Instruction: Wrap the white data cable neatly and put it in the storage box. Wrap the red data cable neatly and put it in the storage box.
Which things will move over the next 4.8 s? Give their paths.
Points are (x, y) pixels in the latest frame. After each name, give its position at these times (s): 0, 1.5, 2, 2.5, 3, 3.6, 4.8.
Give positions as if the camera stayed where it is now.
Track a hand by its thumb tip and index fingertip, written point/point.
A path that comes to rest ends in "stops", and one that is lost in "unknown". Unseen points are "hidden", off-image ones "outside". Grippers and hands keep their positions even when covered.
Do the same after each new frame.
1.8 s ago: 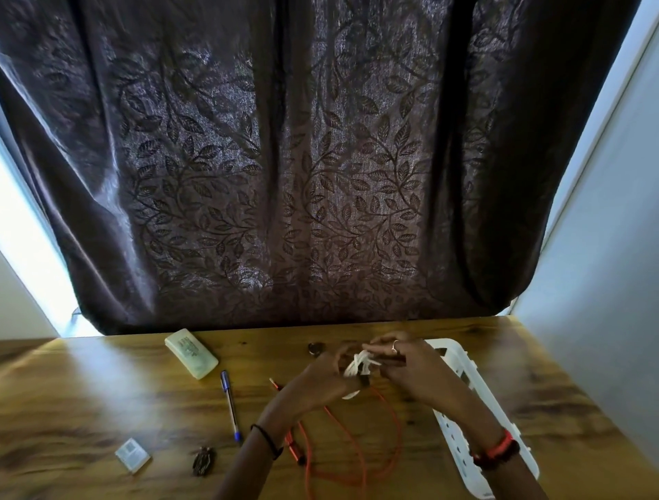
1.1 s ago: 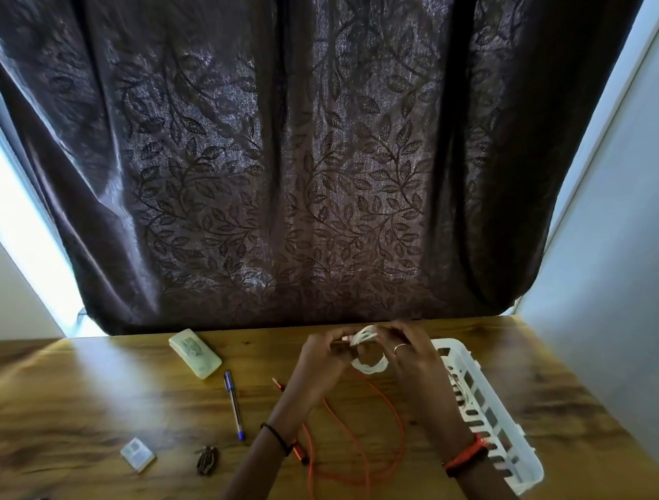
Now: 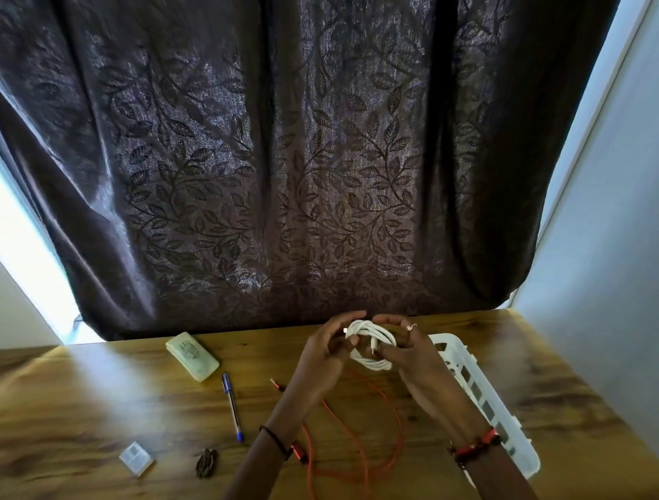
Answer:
white data cable: (370, 344) (448, 376) (472, 408) stops
red data cable: (346, 435) (346, 435) (346, 435) (346, 435) (346, 435) (347, 432) (356, 407)
left hand: (355, 335)/(367, 313) (436, 366)/(435, 384) (447, 401)/(436, 381) (447, 402)/(438, 385) (349, 399)/(352, 393) (351, 435)/(352, 455) (289, 307)/(302, 327)
right hand: (366, 346)/(370, 321) (467, 377)/(467, 368) (478, 381)/(467, 381) (466, 380)/(459, 383) (425, 349)/(417, 349) (352, 430)/(352, 420) (363, 243)/(363, 239)

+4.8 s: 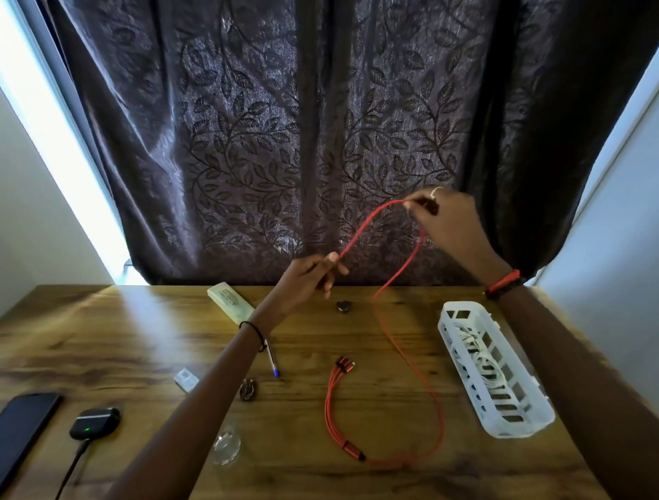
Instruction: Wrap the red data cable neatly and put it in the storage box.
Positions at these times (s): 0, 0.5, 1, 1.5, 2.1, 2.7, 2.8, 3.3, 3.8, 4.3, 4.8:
red data cable: (396, 340) (392, 355) (388, 347) (380, 323) (374, 298) (358, 230) (334, 218) (324, 231) (332, 231) (351, 221) (346, 223)
left hand: (334, 255)/(345, 274) (357, 234)/(371, 250) (329, 201)/(345, 198) (351, 214)/(359, 198) (338, 228)/(346, 221) (313, 206)/(333, 207) (305, 203)/(324, 196) (327, 211)/(330, 195) (332, 235)/(339, 226) (334, 212)/(358, 217) (327, 206)/(349, 199)
right hand: (409, 200)/(408, 197) (379, 227)/(375, 234) (386, 260)/(386, 249) (366, 263)/(369, 260) (361, 232)/(354, 223) (363, 215)/(360, 215) (355, 230)/(355, 233) (336, 266)/(329, 266) (349, 238)/(345, 239) (373, 205)/(367, 200) (357, 229)/(356, 229)

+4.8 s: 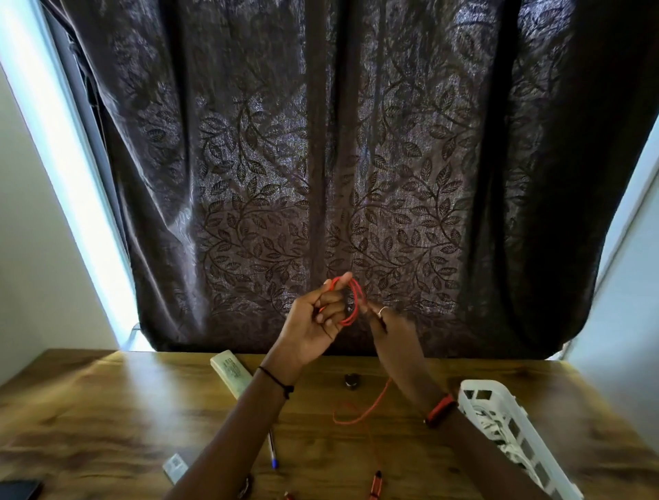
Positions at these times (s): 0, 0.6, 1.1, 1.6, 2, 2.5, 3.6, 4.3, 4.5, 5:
red data cable: (350, 302) (341, 286) (346, 277) (363, 271) (343, 247) (346, 247) (394, 307) (394, 310) (387, 321) (383, 356)
left hand: (332, 284)/(354, 277) (350, 268)/(357, 256) (348, 273)/(359, 270) (347, 254)/(372, 258) (322, 231)/(347, 219) (351, 229)/(354, 209) (384, 303)/(405, 309) (380, 297)/(398, 306) (374, 301)/(393, 309) (372, 330)/(388, 348)
right hand: (363, 307)/(362, 305) (345, 332)/(344, 335) (370, 282)/(366, 280) (380, 250)/(374, 245) (387, 265)/(380, 261) (357, 326)/(348, 309) (421, 288)/(419, 279) (392, 307)/(392, 302) (393, 313)/(386, 313) (393, 354)/(398, 339)

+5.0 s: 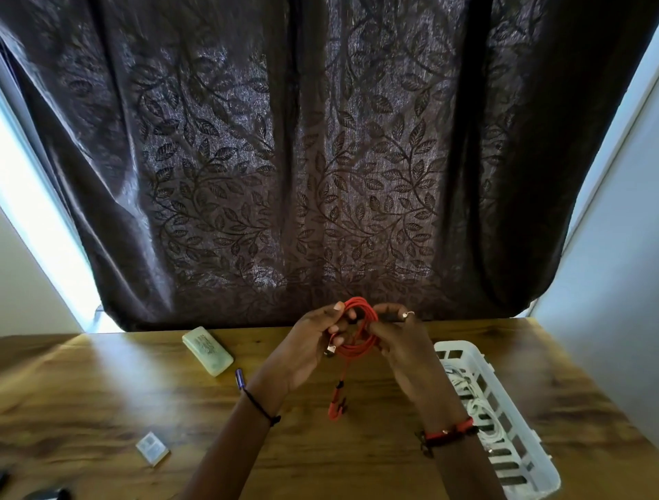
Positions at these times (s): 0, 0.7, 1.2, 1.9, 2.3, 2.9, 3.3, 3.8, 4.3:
red data cable: (353, 328) (362, 328) (369, 354) (349, 320) (354, 327) (349, 331) (359, 335) (353, 331) (353, 330)
left hand: (341, 302)/(357, 320) (348, 305)/(361, 320) (347, 313)/(355, 325) (326, 301)/(343, 303) (342, 320)/(358, 323) (342, 336)/(349, 330) (346, 334)/(356, 332) (344, 332)/(340, 320) (336, 331)/(344, 314)
right hand: (363, 325)/(368, 310) (377, 309)/(373, 309) (391, 334)/(376, 338) (374, 322)/(369, 328) (362, 327)/(356, 346) (360, 329)/(350, 334) (364, 333)/(359, 344) (365, 334)/(363, 329) (377, 336)/(378, 339)

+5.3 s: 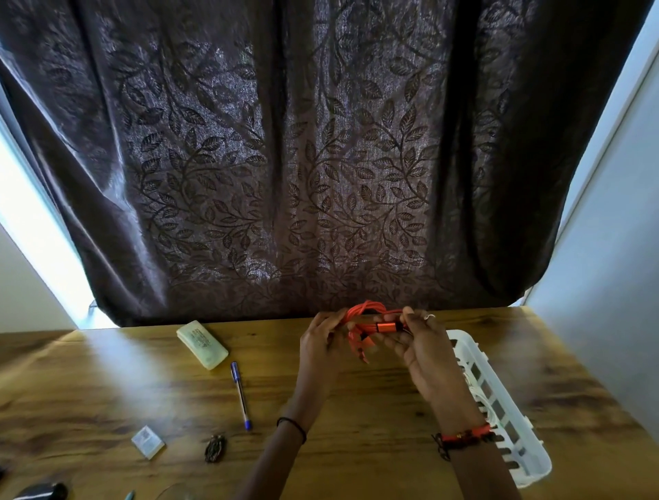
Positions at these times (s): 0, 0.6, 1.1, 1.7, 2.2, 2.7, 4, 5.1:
red data cable: (369, 325) (348, 321) (339, 314) (363, 343) (357, 320) (352, 317) (354, 320) (360, 327)
left hand: (343, 330)/(347, 309) (330, 323)/(332, 313) (338, 328)/(342, 323) (367, 363)/(370, 341) (347, 298)/(358, 295) (342, 300)/(347, 286) (347, 309)/(356, 313) (338, 308)/(341, 296)
right hand: (406, 307)/(401, 312) (372, 321)/(363, 321) (355, 335)/(358, 345) (374, 318)/(361, 318) (371, 295)/(374, 297) (355, 330)/(350, 331) (370, 325)/(374, 315) (379, 313)/(392, 335)

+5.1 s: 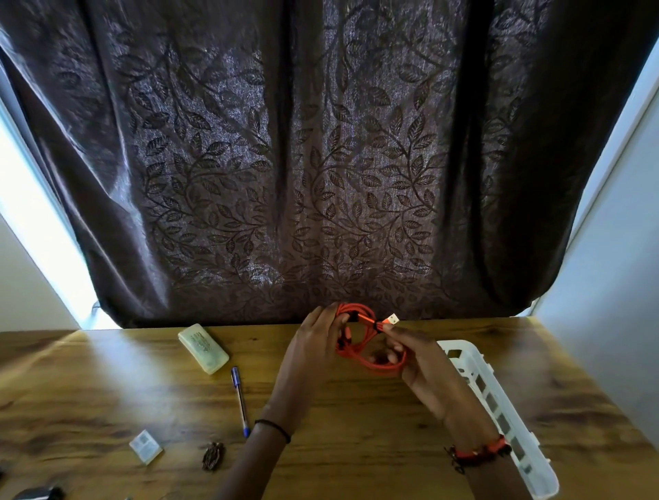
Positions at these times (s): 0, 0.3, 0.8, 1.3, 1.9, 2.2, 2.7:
red data cable: (364, 336) (363, 334) (347, 330) (361, 334) (360, 350) (372, 348) (360, 329)
left hand: (341, 316)/(345, 304) (339, 312)/(345, 305) (324, 320)/(338, 323) (348, 335)/(357, 337) (345, 354)/(355, 353) (361, 349)/(373, 345) (347, 336)/(353, 340)
right hand: (383, 323)/(396, 346) (385, 318)/(391, 347) (380, 338)/(372, 326) (369, 334)/(378, 343) (367, 348)/(366, 361) (377, 356)/(371, 355) (373, 338)/(375, 342)

